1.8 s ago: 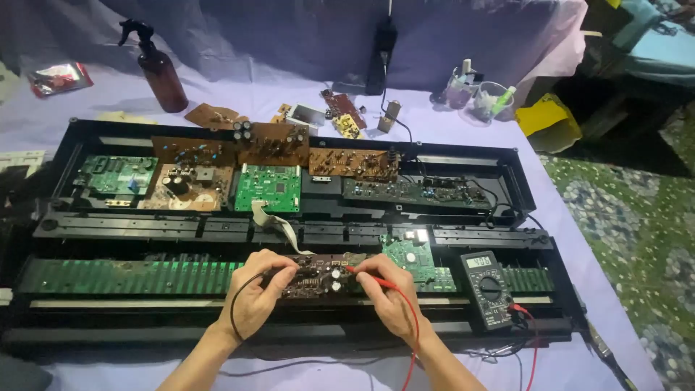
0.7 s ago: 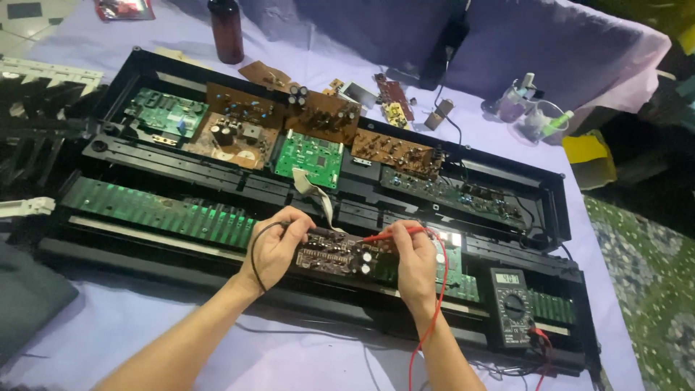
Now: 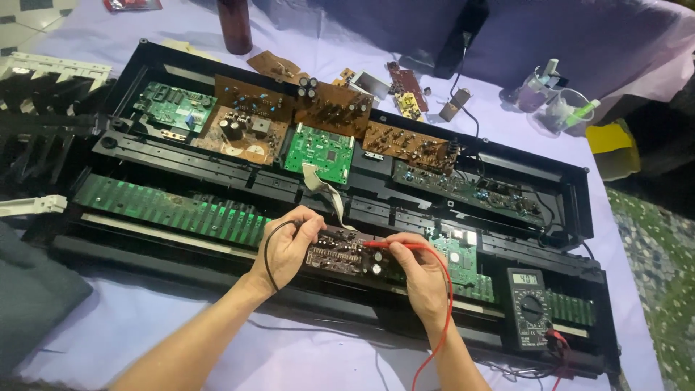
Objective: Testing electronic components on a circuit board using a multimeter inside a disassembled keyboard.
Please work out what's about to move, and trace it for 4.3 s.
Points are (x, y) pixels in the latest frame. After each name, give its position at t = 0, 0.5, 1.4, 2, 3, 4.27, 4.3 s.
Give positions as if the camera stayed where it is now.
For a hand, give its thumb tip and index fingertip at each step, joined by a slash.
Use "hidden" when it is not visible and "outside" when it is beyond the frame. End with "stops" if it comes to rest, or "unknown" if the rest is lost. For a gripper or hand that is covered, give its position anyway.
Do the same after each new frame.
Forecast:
red multimeter probe: (383, 244) (384, 245) (342, 251) (393, 244) stops
black multimeter probe: (309, 227) (309, 227) (246, 256) (313, 227) stops
left hand: (320, 217)/(325, 229) (318, 216)/(324, 229) (249, 247)/(264, 257) (320, 216)/(325, 230) stops
right hand: (392, 243)/(389, 240) (392, 242)/(389, 239) (354, 242)/(342, 250) (410, 240)/(397, 240) (413, 239)/(400, 240) (406, 242)/(394, 242) (406, 242)/(394, 242)

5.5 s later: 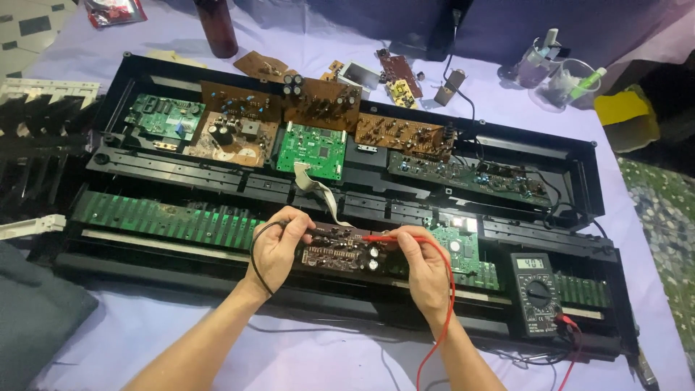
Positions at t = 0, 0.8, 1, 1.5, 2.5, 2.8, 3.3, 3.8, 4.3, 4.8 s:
red multimeter probe: (382, 239) (381, 241) (381, 240) (485, 231) (408, 247) (389, 243) (383, 241) (382, 242) (390, 242) (390, 245)
right hand: (402, 233)/(388, 235) (397, 234)/(384, 236) (398, 234)/(385, 238) (514, 222)/(489, 229) (420, 240)/(412, 243) (402, 237)/(390, 238) (394, 238)/(386, 235) (392, 238)/(384, 236) (399, 238)/(391, 241) (397, 243)/(390, 240)

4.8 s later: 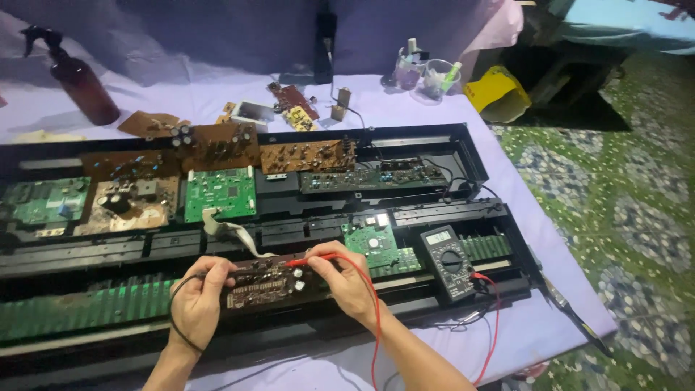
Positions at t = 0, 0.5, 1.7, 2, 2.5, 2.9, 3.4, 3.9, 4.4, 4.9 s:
red multimeter probe: (306, 262) (306, 262) (320, 271) (325, 274) (290, 289) (286, 288) (300, 279) (282, 264) stops
black multimeter probe: (221, 275) (222, 276) (230, 287) (217, 286) (217, 284) (214, 285) (206, 292) (207, 274) (206, 273) (214, 271)
left hand: (221, 263)/(234, 276) (220, 263)/(235, 276) (235, 279)/(244, 289) (221, 276)/(233, 287) (221, 271)/(232, 288) (216, 273)/(230, 289) (208, 279)/(221, 291) (206, 260)/(221, 274) stops
right hand: (312, 258)/(306, 257) (315, 257)/(307, 257) (332, 256)/(324, 266) (342, 261)/(331, 270) (300, 286)/(291, 287) (291, 292)/(287, 288) (313, 281)/(301, 277) (289, 256)/(285, 262) stops

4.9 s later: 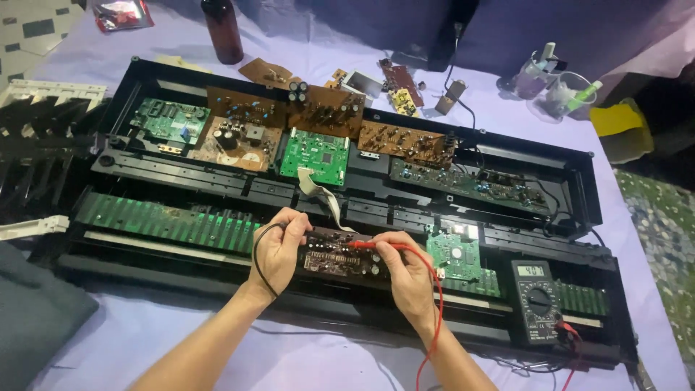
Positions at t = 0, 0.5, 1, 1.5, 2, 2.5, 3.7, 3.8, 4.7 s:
red multimeter probe: (370, 245) (365, 250) (371, 244) (368, 246) (365, 251) (375, 245) (382, 245) (382, 245) (388, 266)
black multimeter probe: (302, 229) (300, 230) (297, 230) (297, 230) (298, 229) (301, 231) (304, 231) (305, 231) (315, 244)
left hand: (302, 215)/(308, 231) (303, 217)/(308, 235) (300, 215)/(307, 233) (300, 214)/(308, 231) (300, 215)/(306, 235) (304, 220)/(310, 239) (306, 221)/(313, 237) (305, 219)/(313, 233) (319, 235)/(325, 248)
right hand: (379, 242)/(371, 242) (371, 255)/(363, 251) (384, 243)/(375, 243) (379, 244)/(370, 242) (369, 260)/(363, 255) (388, 244)/(378, 244) (396, 241)/(385, 244) (392, 240)/(383, 243) (403, 269)/(394, 270)

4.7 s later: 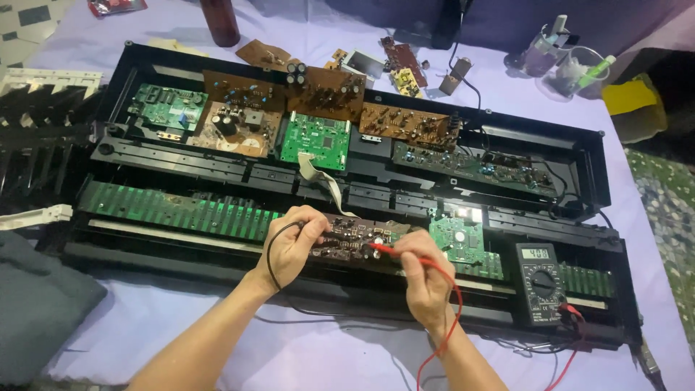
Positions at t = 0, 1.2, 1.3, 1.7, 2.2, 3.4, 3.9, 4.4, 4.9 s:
red multimeter probe: (390, 251) (381, 256) (380, 256) (377, 256) (377, 265) (372, 266) (372, 267) (372, 264) (385, 252)
black multimeter probe: (316, 229) (313, 227) (313, 228) (304, 223) stops
left hand: (320, 220)/(327, 234) (317, 217)/(326, 234) (318, 219)/(327, 235) (306, 212)/(316, 232) (303, 210)/(308, 233) (311, 211)/(311, 237) (312, 210)/(312, 238) (312, 210)/(313, 235) (307, 208)/(313, 229)
right hand: (405, 253)/(396, 254) (394, 261)/(382, 260) (391, 263)/(382, 260) (389, 265)/(380, 260) (386, 267)/(379, 272) (380, 272)/(370, 270) (381, 275)/(370, 271) (381, 266)/(374, 271) (399, 254)/(387, 253)

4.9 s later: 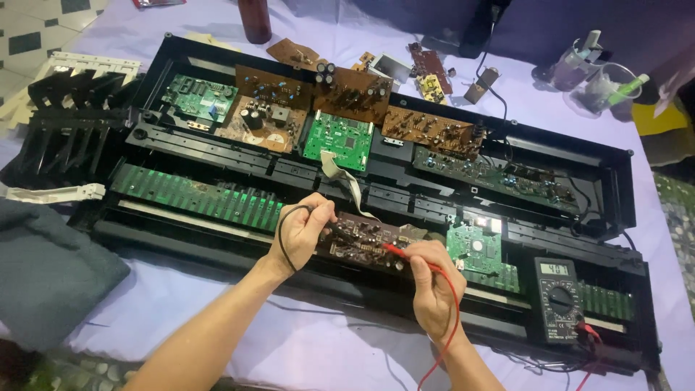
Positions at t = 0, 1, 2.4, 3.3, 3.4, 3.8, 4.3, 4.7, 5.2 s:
red multimeter probe: (403, 254) (413, 245) (395, 243) (390, 235) (389, 235) (390, 234) (391, 235) (392, 235) (396, 236)
right hand: (417, 257)/(405, 255) (430, 250)/(419, 246) (406, 250)/(399, 245) (406, 233)/(395, 233) (405, 231)/(393, 232) (404, 230)/(393, 232) (404, 231)/(393, 231) (403, 230)/(393, 231) (410, 231)/(397, 233)

